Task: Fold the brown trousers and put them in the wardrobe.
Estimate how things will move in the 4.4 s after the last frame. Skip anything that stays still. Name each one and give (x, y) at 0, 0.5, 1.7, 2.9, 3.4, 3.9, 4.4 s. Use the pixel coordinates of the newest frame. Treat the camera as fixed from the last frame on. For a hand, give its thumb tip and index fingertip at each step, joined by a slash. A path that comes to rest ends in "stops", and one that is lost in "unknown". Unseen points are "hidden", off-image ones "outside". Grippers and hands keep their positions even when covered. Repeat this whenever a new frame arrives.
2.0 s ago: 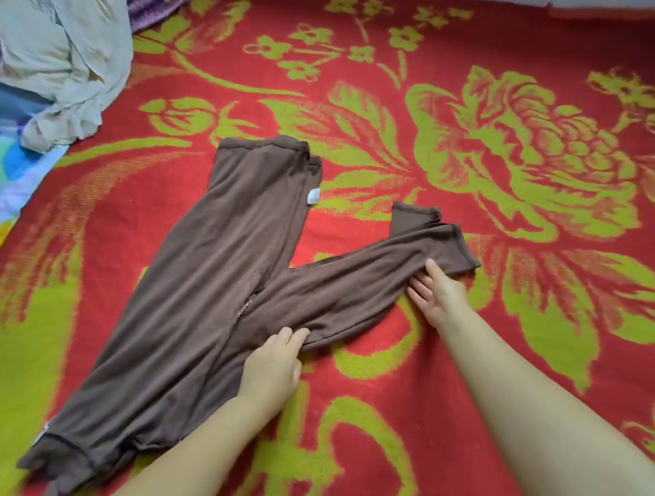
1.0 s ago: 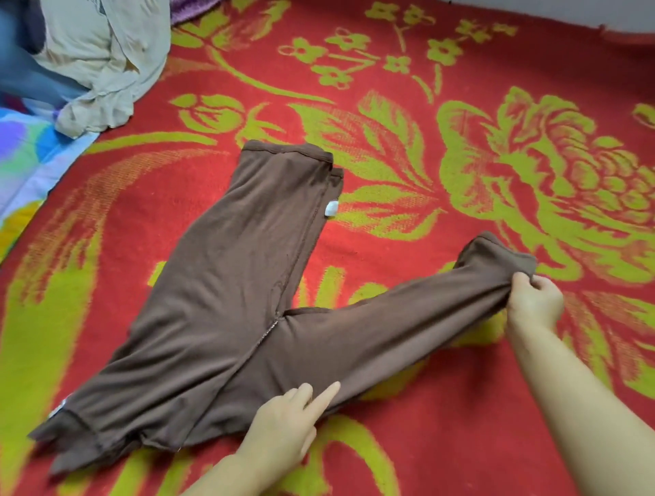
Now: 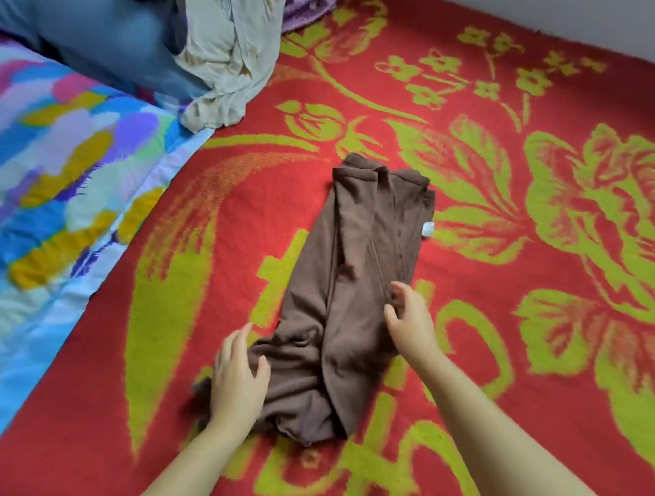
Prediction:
brown trousers (brown knit garment): (348, 302) (342, 331) (337, 399) (332, 344) (331, 345) (331, 351) (334, 361)
left hand: (262, 356)/(252, 327) (266, 468)/(277, 467) (328, 380)/(334, 355) (318, 240)/(323, 230) (311, 230)/(300, 215) (339, 227)/(335, 219) (345, 214)/(335, 210)
right hand: (385, 309)/(392, 286) (340, 422)/(342, 419) (366, 371)/(374, 348) (341, 260)/(344, 255) (361, 263)/(363, 269) (369, 382)/(378, 384) (387, 408)/(409, 397)

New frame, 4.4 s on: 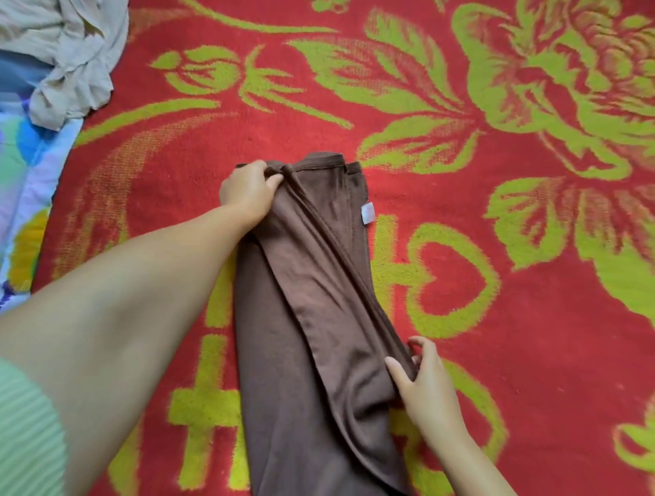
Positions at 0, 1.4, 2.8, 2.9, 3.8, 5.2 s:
brown trousers (brown knit garment): (317, 332) (319, 344) (310, 341) (306, 354) (303, 298) (299, 298)
left hand: (277, 169)/(266, 170) outside (256, 479)/(296, 422) (260, 492)/(296, 451) (247, 390)/(277, 335) (223, 316)/(224, 347)
right hand: (386, 358)/(405, 340) outside (383, 472)/(322, 430) outside/(323, 445) (352, 363)/(314, 319) (369, 280)/(377, 285)

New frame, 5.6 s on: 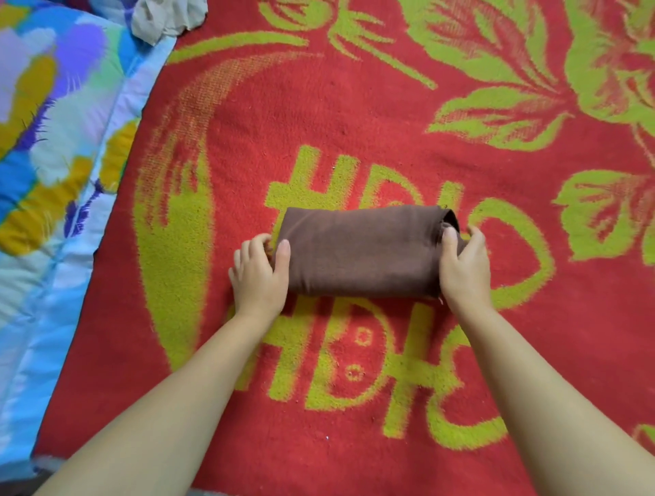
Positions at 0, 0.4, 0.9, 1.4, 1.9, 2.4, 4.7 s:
brown trousers (brown knit garment): (363, 251) (361, 252) (375, 246) (377, 245) (385, 266) hidden outside
left hand: (284, 239)/(270, 241) (270, 197)/(270, 215) (341, 248)/(330, 218) (342, 293)/(356, 239) (319, 252)/(359, 203) outside/(107, 432) outside
right hand: (448, 227)/(467, 224) (440, 211)/(439, 224) (386, 251)/(395, 219) (372, 299)/(367, 237) (397, 254)/(371, 202) (269, 458)/(131, 421) outside

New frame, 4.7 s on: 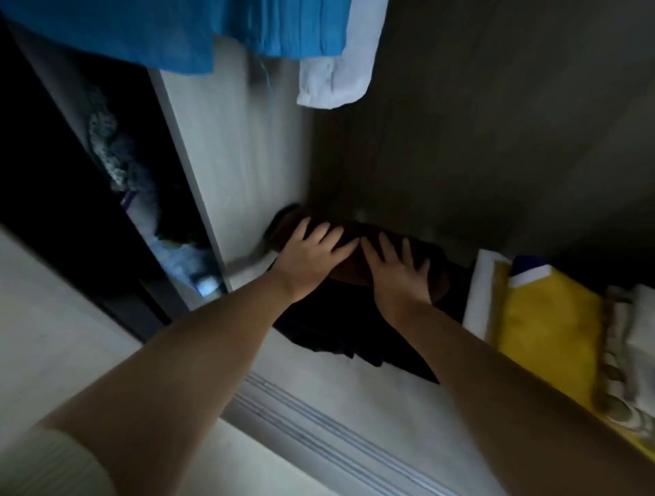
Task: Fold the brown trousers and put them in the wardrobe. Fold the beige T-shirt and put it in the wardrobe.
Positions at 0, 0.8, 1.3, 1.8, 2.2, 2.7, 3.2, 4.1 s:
brown trousers (brown knit garment): (356, 256) (316, 205) (316, 205) (316, 205) hidden hidden hidden hidden
left hand: (324, 264)/(343, 252) (302, 346)/(319, 309) unknown
right hand: (373, 282)/(367, 241) (351, 348)/(345, 292) unknown

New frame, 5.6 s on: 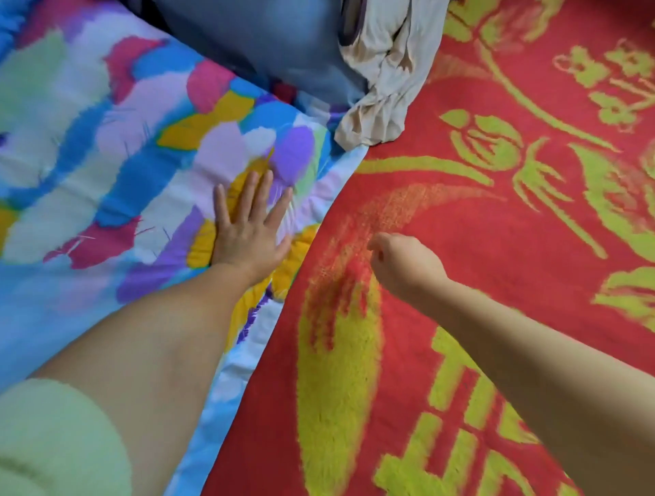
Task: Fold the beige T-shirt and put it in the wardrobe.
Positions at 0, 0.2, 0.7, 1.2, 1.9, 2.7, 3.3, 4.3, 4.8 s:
beige sleeveless T-shirt with navy trim: (394, 56) (390, 66) (373, 61) (412, 246) hidden hidden hidden hidden hidden
left hand: (289, 235)/(285, 187) (290, 240)/(290, 192) (284, 235)/(284, 187) (335, 288)/(325, 260) outside unknown
right hand: (380, 249)/(375, 248) (366, 162)/(360, 135) (350, 202)/(362, 214) (365, 405)/(379, 436) outside unknown

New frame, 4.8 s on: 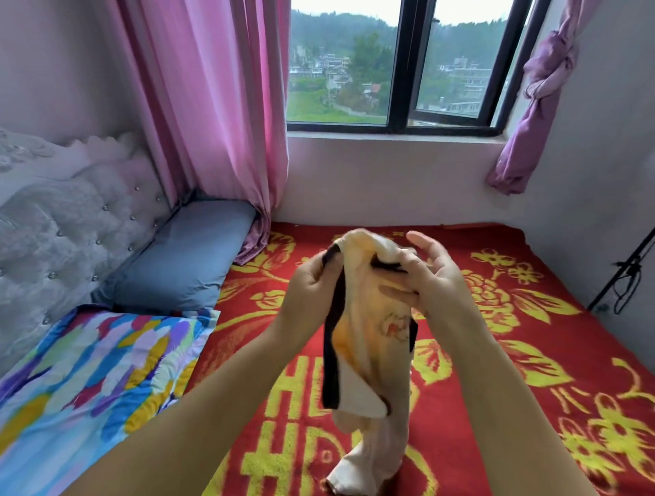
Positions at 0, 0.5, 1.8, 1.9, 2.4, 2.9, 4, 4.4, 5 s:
beige sleeveless T-shirt with navy trim: (368, 343) (350, 355) (354, 336) (356, 292) (358, 271) (343, 411) (339, 392) (336, 386) (348, 459)
left hand: (341, 251)/(357, 265) (356, 285)/(352, 283) (267, 193)/(267, 209) (252, 135)/(260, 141) (272, 214)/(251, 236) outside (271, 437)/(250, 426) (258, 433)/(256, 436) outside
right hand: (396, 252)/(404, 232) (401, 227)/(417, 246) (432, 205)/(441, 213) (447, 135)/(455, 142) (436, 218)/(436, 211) outside (415, 420)/(431, 413) (417, 422)/(418, 419) (458, 495)/(460, 470)

